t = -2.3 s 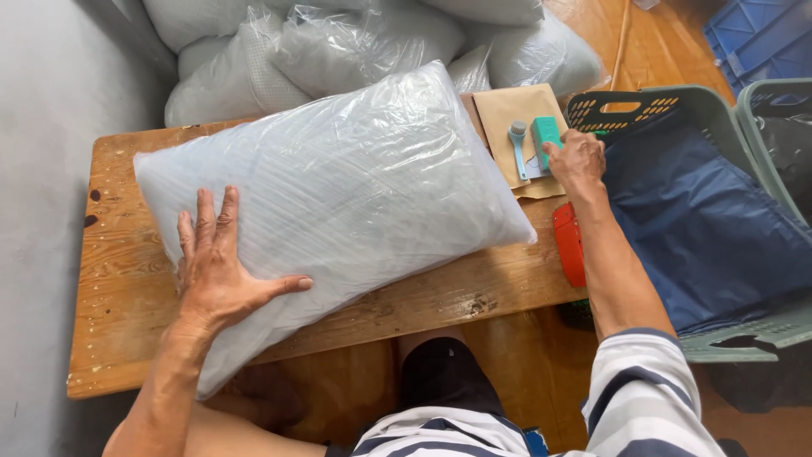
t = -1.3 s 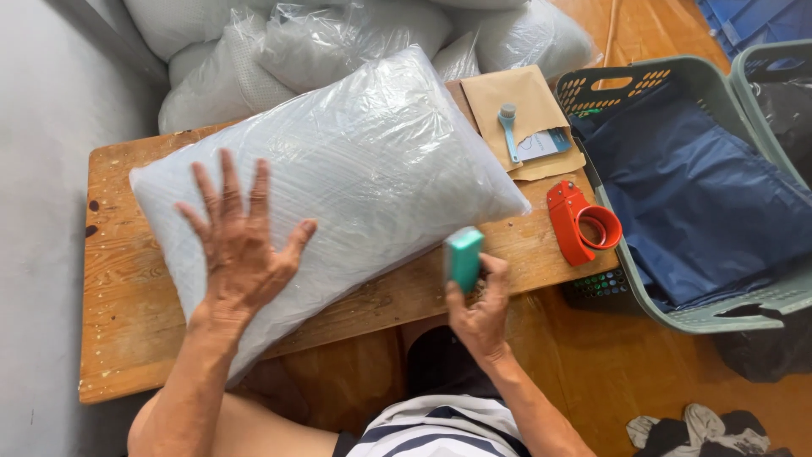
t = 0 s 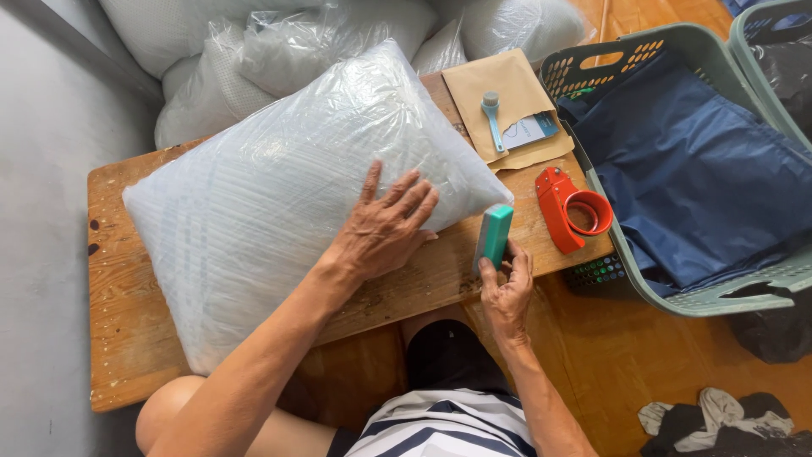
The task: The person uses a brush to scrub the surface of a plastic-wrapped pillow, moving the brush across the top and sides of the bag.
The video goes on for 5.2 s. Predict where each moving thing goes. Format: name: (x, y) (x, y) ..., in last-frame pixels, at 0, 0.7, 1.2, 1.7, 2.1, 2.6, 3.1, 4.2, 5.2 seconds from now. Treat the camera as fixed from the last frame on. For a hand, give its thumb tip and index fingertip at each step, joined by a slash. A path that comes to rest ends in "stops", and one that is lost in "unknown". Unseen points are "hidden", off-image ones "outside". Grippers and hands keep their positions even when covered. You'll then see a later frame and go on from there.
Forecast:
plastic-wrapped white pillow: (315, 193) (307, 196) (301, 200) (303, 205) (296, 207) (290, 212) (293, 212) (270, 229) (266, 230)
teal block scrub brush: (494, 237) (467, 214) (345, 265) (330, 256) (456, 160) (435, 137) (261, 249) (237, 230) (290, 103)
left hand: (436, 233)/(437, 193) (269, 211)/(234, 170) (231, 197)/(212, 167) (196, 191)/(139, 193) (195, 197)/(134, 194) (193, 219)/(131, 210) (184, 231)/(132, 220) (254, 280)/(136, 252) (291, 301)/(155, 266)
right hand: (482, 260)/(504, 239) (450, 242)/(476, 217) (363, 291)/(358, 252) (346, 282)/(342, 237) (455, 180)/(474, 147) (440, 160)/(452, 123) (304, 278)/(268, 245) (271, 254)/(239, 218) (308, 123)/(298, 94)

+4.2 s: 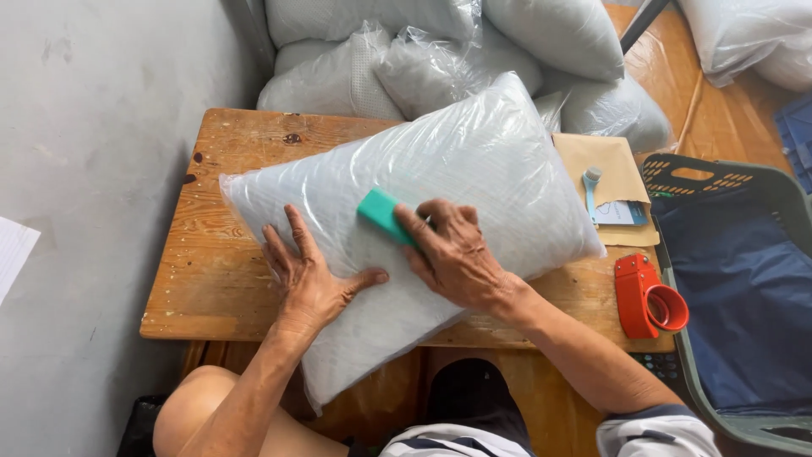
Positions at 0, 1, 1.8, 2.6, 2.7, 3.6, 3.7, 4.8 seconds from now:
plastic-wrapped white pillow: (412, 226) (405, 225) (398, 230) (403, 234) (397, 235) (406, 223) (408, 232) (417, 223)
teal block scrub brush: (387, 217) (451, 121) (394, 83) (493, 73) (443, 107) (395, 244) (549, 175) (378, 394)
left hand: (390, 267)/(284, 205) (403, 297)/(298, 223) (410, 308)/(304, 236) (409, 303)/(305, 233) (408, 302)/(306, 232) (308, 241)/(288, 211) (320, 238)/(288, 211) (339, 221)/(284, 206)
right hand: (406, 249)/(395, 207) (461, 143)/(460, 116) (407, 97)/(403, 89) (505, 84)/(511, 86) (445, 113)/(459, 121) (420, 279)/(413, 234) (540, 207)/(556, 174) (383, 387)/(384, 366)

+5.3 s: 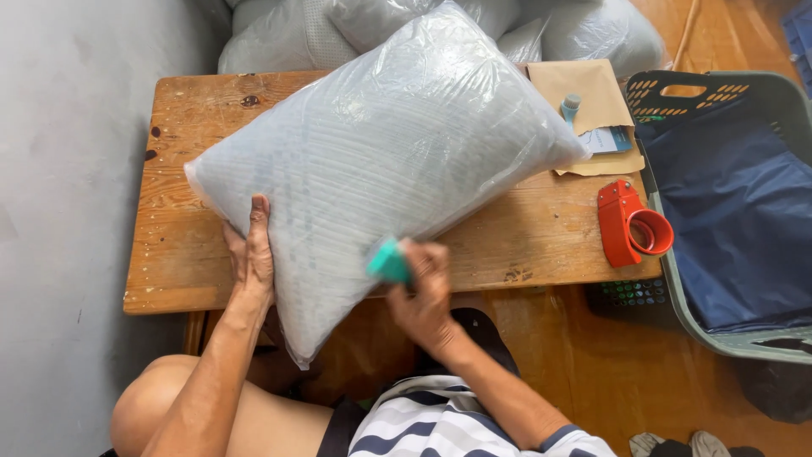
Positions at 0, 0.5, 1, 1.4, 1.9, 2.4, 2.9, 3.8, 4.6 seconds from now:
plastic-wrapped white pillow: (378, 163) (383, 170) (377, 168) (377, 157) (366, 175) (354, 181) (361, 171) (362, 180) (360, 195)
teal block scrub brush: (392, 264) (519, 172) (524, 135) (338, 366) (392, 183) (497, 68) (326, 325) (368, 65) (364, 42)
left hand: (268, 173)/(228, 197) (280, 183)/(238, 219) (243, 201)/(260, 228) (249, 211)/(271, 233) (257, 217)/(280, 219) (249, 239)/(262, 228) (219, 224)/(262, 207) (248, 236)/(259, 215) (338, 260)/(274, 226)
right hand: (401, 281)/(400, 246) (506, 192)/(536, 158) (505, 168)/(528, 134) (364, 374)/(337, 352) (403, 209)/(402, 162) (502, 92)/(513, 51) (356, 337)/(317, 320) (382, 92)/(367, 49) (379, 68)/(374, 30)

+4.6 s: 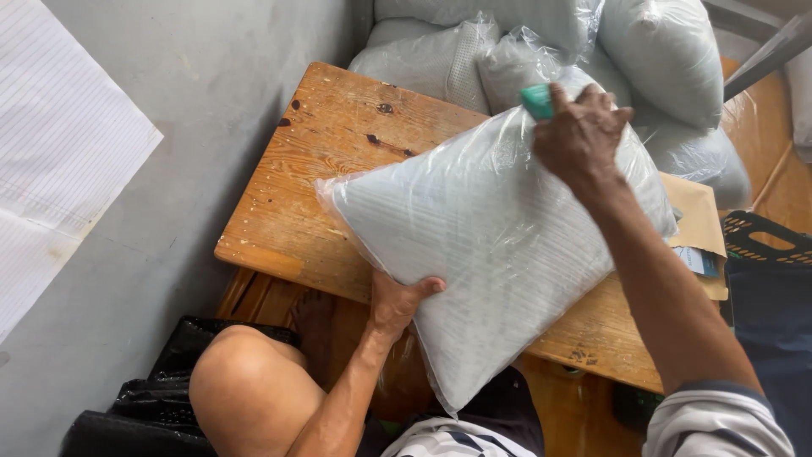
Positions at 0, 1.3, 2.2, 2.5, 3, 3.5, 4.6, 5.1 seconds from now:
plastic-wrapped white pillow: (497, 231) (484, 228) (497, 210) (502, 217) (510, 212) (534, 213) (529, 204) (536, 200)
teal block scrub brush: (540, 102) (520, 87) (414, 276) (483, 392) (469, 393) (583, 256) (513, 411) (467, 319)
left hand: (461, 283)/(396, 228) (454, 286)/(401, 226) (333, 251)/(394, 214) (404, 242)/(394, 211) (415, 216)/(399, 220) (469, 211)/(429, 229) (401, 236)/(435, 223) (422, 221)/(434, 224)
right hand: (545, 128)/(552, 95) (528, 107)/(539, 98) (441, 285)/(414, 266) (519, 397)/(481, 364) (487, 409)/(482, 376) (558, 274)/(589, 253) (535, 404)/(534, 416) (493, 316)/(481, 312)

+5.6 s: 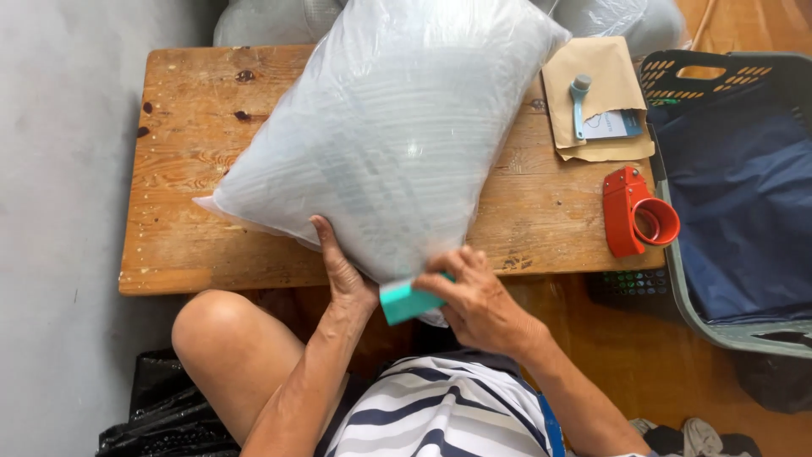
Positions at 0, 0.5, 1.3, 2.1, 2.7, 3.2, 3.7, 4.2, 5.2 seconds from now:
plastic-wrapped white pillow: (393, 127) (390, 144) (386, 156) (406, 123) (421, 105) (416, 113) (410, 113) (411, 109) (395, 94)
teal block scrub brush: (412, 298) (511, 135) (496, 248) (536, 136) (531, 184) (444, 243) (380, 298) (354, 279) (352, 282)
left hand: (310, 193)/(346, 194) (301, 196)/(331, 200) (325, 215)/(346, 216) (362, 239)/(342, 240) (373, 227)/(371, 208) (365, 226)/(378, 219) (335, 202)/(382, 209) (293, 241)/(363, 227) (308, 245)/(384, 221)
right hand: (436, 303)/(413, 285) (497, 160)/(516, 131) (478, 265)/(510, 242) (528, 156)/(559, 129) (510, 195)/(548, 178) (430, 258)/(456, 230) (388, 313)/(376, 294) (368, 295)/(343, 271) (384, 295)/(344, 278)

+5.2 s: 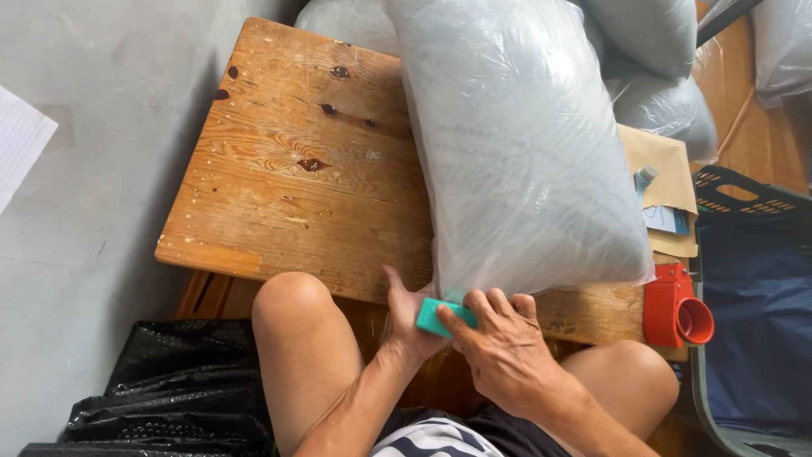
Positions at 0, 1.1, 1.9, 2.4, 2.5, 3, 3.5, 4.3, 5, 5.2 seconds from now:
plastic-wrapped white pillow: (518, 142) (527, 158) (539, 170) (538, 170) (531, 164) (502, 165) (486, 168) (469, 182) (460, 185) (469, 181)
teal block scrub brush: (445, 317) (553, 164) (586, 266) (506, 306) (509, 286) (629, 288) (489, 356) (470, 239) (558, 333) (555, 306)
left hand: (382, 261)/(461, 256) (412, 251)/(471, 256) (450, 260)/(479, 258) (446, 281)/(468, 276) (461, 284)/(469, 279) (428, 273)/(434, 272) (418, 267)/(398, 238) (404, 225)/(344, 172) (469, 171)/(421, 80) (508, 206)/(490, 113)
right hand: (475, 339)/(440, 312) (557, 187)/(562, 148) (573, 280)/(612, 254) (492, 319)/(526, 293) (498, 298)/(530, 276) (633, 276)/(632, 289) (490, 379)/(490, 341) (463, 257)/(453, 233) (550, 347)/(579, 311) (554, 324)/(558, 300)

